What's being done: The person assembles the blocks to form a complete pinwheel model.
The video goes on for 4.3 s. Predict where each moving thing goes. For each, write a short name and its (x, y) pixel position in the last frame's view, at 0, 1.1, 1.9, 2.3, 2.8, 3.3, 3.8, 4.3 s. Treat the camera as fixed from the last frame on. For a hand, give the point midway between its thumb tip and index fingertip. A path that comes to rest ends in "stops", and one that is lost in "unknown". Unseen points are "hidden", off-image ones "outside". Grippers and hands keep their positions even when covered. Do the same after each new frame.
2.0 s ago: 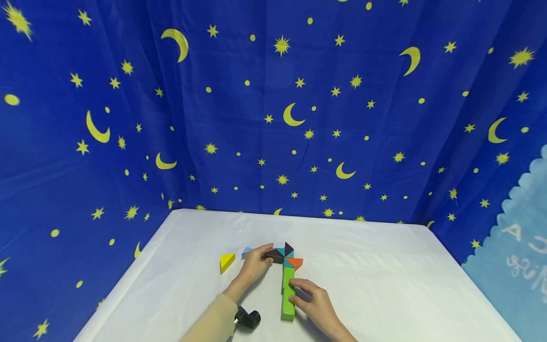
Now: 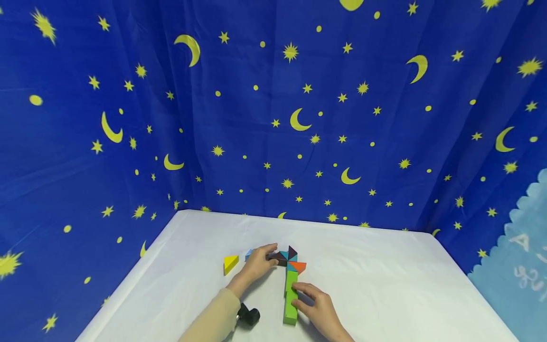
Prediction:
light blue triangular block: (249, 255) (252, 255) (269, 254) (275, 263) (275, 267) (280, 266) stops
left hand: (276, 252) (249, 247) (266, 250) (273, 261) (272, 263) (276, 264) (278, 261) (265, 252)

